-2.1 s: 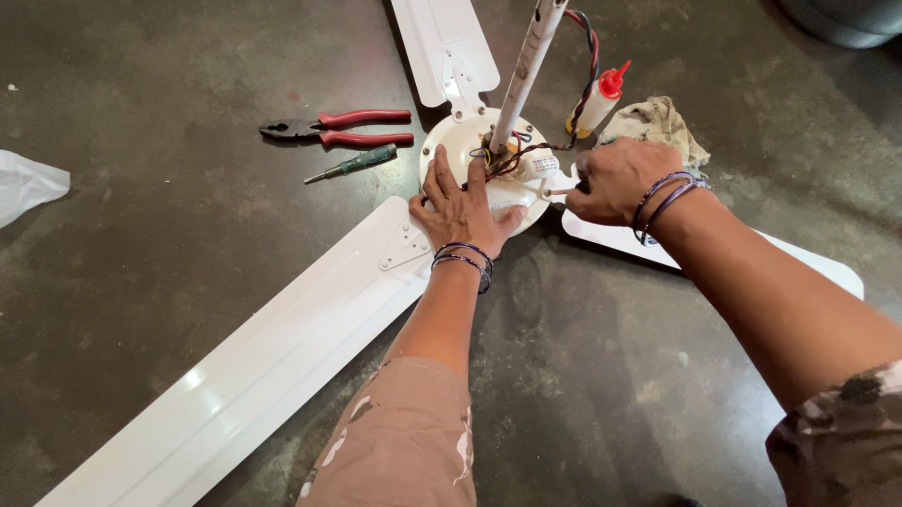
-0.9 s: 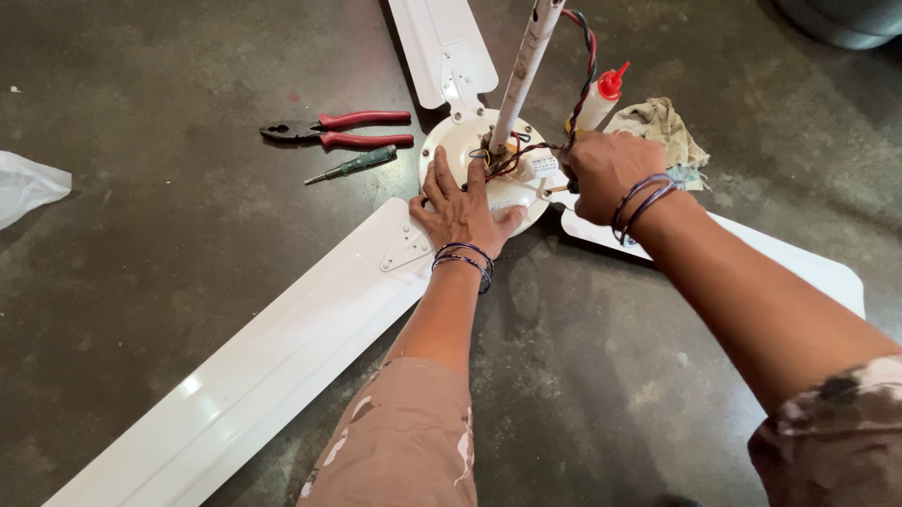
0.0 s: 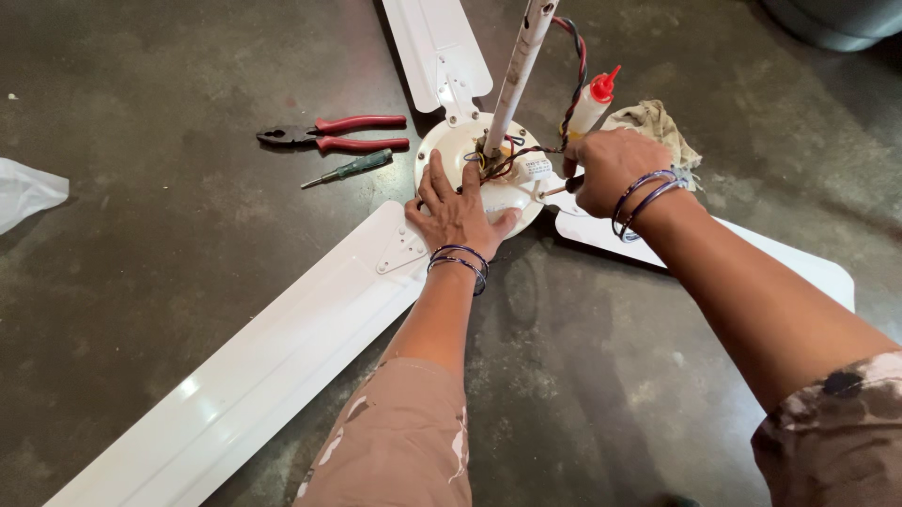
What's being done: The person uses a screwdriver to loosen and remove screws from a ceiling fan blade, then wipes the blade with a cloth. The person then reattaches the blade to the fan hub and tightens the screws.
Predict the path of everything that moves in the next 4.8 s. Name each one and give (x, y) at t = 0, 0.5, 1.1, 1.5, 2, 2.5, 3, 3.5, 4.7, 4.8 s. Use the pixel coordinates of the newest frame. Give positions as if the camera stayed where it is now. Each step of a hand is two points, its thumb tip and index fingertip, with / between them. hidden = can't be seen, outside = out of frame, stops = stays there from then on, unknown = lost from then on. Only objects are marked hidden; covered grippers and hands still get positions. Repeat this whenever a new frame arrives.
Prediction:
black-handled screwdriver: (568, 186) (563, 190) (568, 190) (560, 188) (575, 165) (590, 157) (582, 157) (589, 156) (595, 159) (596, 150)
right hand: (587, 192)/(572, 174) (581, 182)/(587, 184) (584, 189)/(594, 186) (581, 180)/(568, 175) (558, 181)/(571, 155) (583, 166)/(587, 140) (578, 157)/(587, 124) (570, 161)/(581, 131) (595, 152)/(596, 113) (581, 161)/(592, 117)

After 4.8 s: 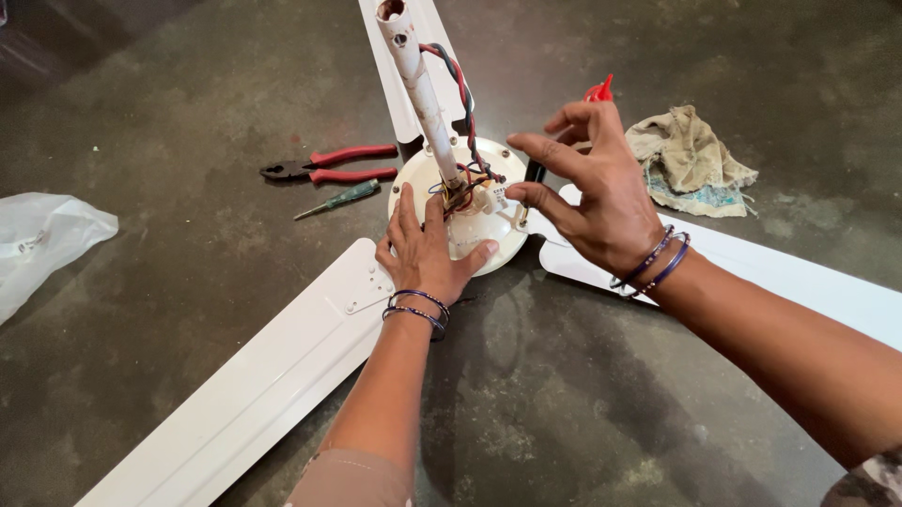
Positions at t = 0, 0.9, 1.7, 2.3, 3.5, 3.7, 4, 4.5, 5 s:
black-handled screwdriver: (533, 179) (525, 198) (536, 187) (527, 192) (527, 191) (522, 182) (526, 195) (530, 197) (544, 197)
right hand: (517, 193)/(520, 142) (523, 178)/(507, 159) (561, 163)/(532, 143) (531, 176)/(511, 145) (541, 176)/(515, 144) (509, 200)/(506, 152) (538, 174)/(504, 146) (535, 177)/(511, 155) (587, 177)/(544, 165)

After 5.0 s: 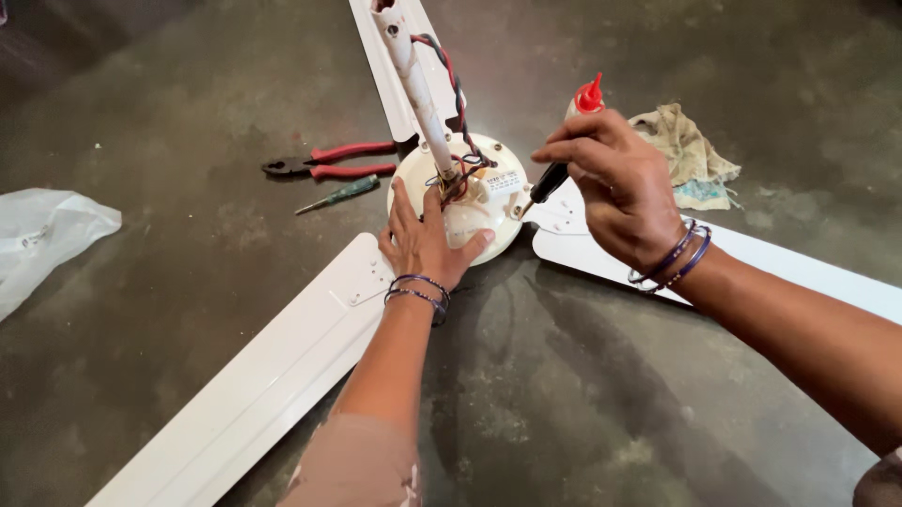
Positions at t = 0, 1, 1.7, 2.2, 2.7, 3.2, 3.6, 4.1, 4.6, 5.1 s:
black-handled screwdriver: (547, 183) (494, 335) (485, 348) stops
small metal screw: (517, 213) (517, 213) (530, 226) (530, 225) (526, 225) (524, 224) (524, 225) (535, 212) (560, 241) (588, 273)
left hand: (492, 239)/(432, 186) (452, 240)/(429, 142) (490, 237)/(453, 161) (486, 236)/(455, 162) (487, 237)/(455, 162) (486, 235)/(452, 163) (484, 236)/(452, 163) (481, 236)/(451, 163) (449, 246)/(426, 221) (604, 276)/(600, 261)
right hand: (585, 168)/(545, 155) (532, 322)/(538, 321) (522, 226)/(540, 219) (521, 222)/(533, 223) (522, 222)/(532, 220) (528, 224)/(527, 219) (520, 229)/(527, 217) (534, 216)/(544, 207) (565, 255)/(564, 266) (601, 270)/(587, 271)

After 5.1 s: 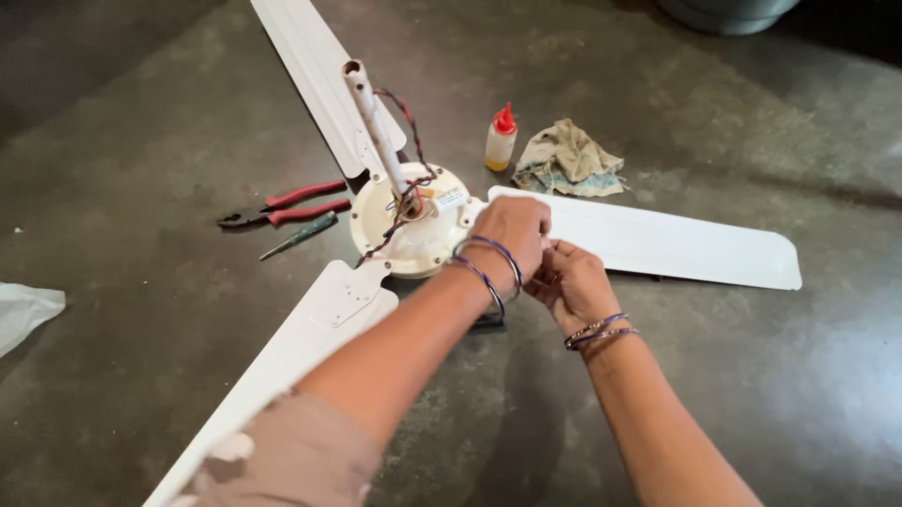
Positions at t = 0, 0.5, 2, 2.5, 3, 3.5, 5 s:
white fan blade: (645, 242) (645, 242) (638, 251) (673, 223) (708, 222) (728, 253) (719, 242)
dirty beige cloth: (568, 159) (568, 159) (568, 159) (568, 159) (568, 159) (568, 159) (628, 189)
small metal screw: (533, 247) (563, 268) hidden (651, 292) stops
left hand: (546, 241)/(541, 230) (555, 272)/(551, 261) (532, 262)/(544, 284) (581, 212)/(603, 233) (609, 233)/(612, 236) (637, 272)/(645, 267) (609, 209)/(617, 190)
right hand: (543, 241)/(532, 245) (569, 265)/(559, 273) (616, 296)/(635, 251) (669, 232)/(649, 225) (697, 186)/(701, 187) (723, 205)/(723, 195) (711, 186)/(712, 181)

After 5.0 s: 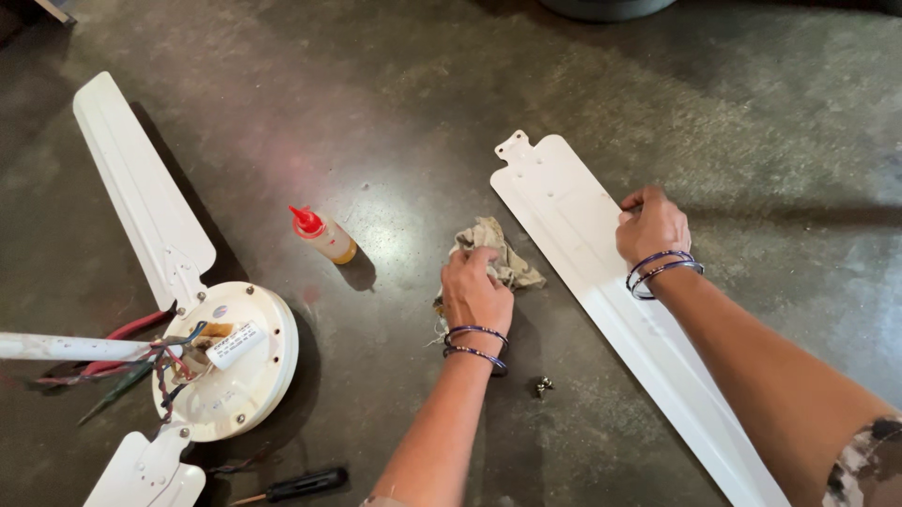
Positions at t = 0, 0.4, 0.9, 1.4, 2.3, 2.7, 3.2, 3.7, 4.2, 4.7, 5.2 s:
white fan blade: (627, 303) (621, 296) (623, 305) (651, 319) (631, 309) (632, 289) (633, 295) (631, 304) (626, 306) (648, 303) (648, 303)
dirty beige cloth: (493, 261) (517, 240) (568, 189) (638, 258) (568, 202) (542, 145) (542, 209) (537, 237) (558, 232) (522, 251) (540, 299)
left hand: (488, 278)/(493, 254) (506, 243)/(501, 216) (571, 275)/(553, 232) (577, 280)/(554, 235) (580, 222)/(567, 183) (569, 173)/(551, 136) (557, 240)/(558, 204) (545, 242)/(546, 251) (550, 258)/(575, 241) (521, 255)/(526, 234) (541, 289)/(515, 268)
right hand: (626, 215)/(629, 207) (516, 235)/(511, 235) (587, 217)/(571, 200) (635, 282)/(640, 268) (612, 267)/(602, 193) (635, 227)/(642, 195) (613, 243)/(623, 200) (608, 239)/(619, 194) (608, 244)/(583, 202) (531, 241)/(515, 224) (523, 260)/(517, 270)

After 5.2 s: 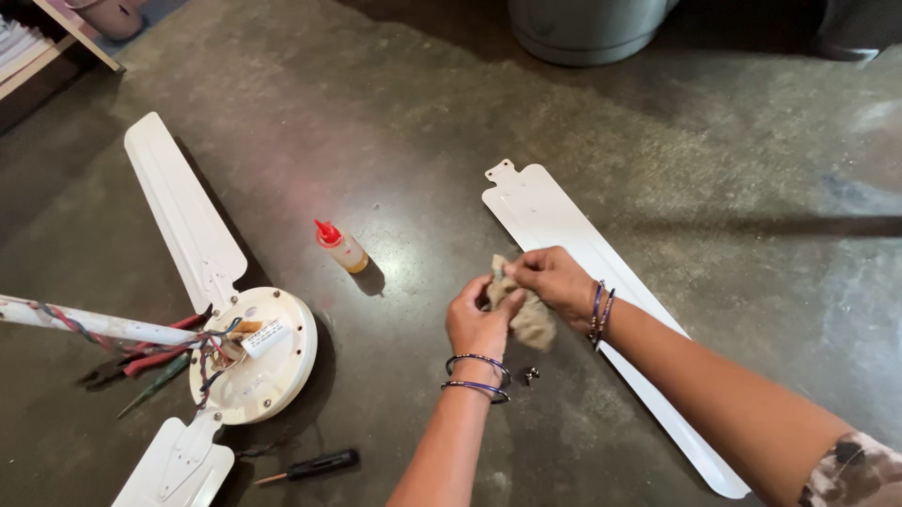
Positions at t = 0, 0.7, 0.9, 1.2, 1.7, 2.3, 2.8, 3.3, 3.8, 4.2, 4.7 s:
white fan blade: (615, 303) (604, 320) (597, 315) (621, 286) (619, 295) (564, 327) (563, 348) (530, 363) (511, 275) (544, 211) (566, 216)
dirty beige cloth: (520, 303) (489, 322) (469, 312) (403, 264) (404, 300) (495, 230) (498, 195) (495, 226) (520, 266) (453, 345) (546, 335)
left hand: (520, 292)/(497, 276) (480, 355)/(483, 322) (458, 321)/(463, 293) (392, 267)/(388, 253) (357, 271)/(384, 287) (497, 250)/(481, 217) (511, 221)/(492, 180) (522, 260)/(493, 211) (549, 305)/(517, 259) (466, 348)/(442, 339) (548, 356)/(536, 304)
right hand: (503, 267)/(499, 277) (578, 273)/(608, 245) (582, 255)/(594, 235) (571, 235)/(587, 226) (546, 263)/(559, 253) (535, 206)/(493, 245) (534, 220)/(474, 235) (521, 218)/(448, 245) (548, 180)/(503, 197) (592, 138)/(563, 139) (558, 152)/(551, 167)

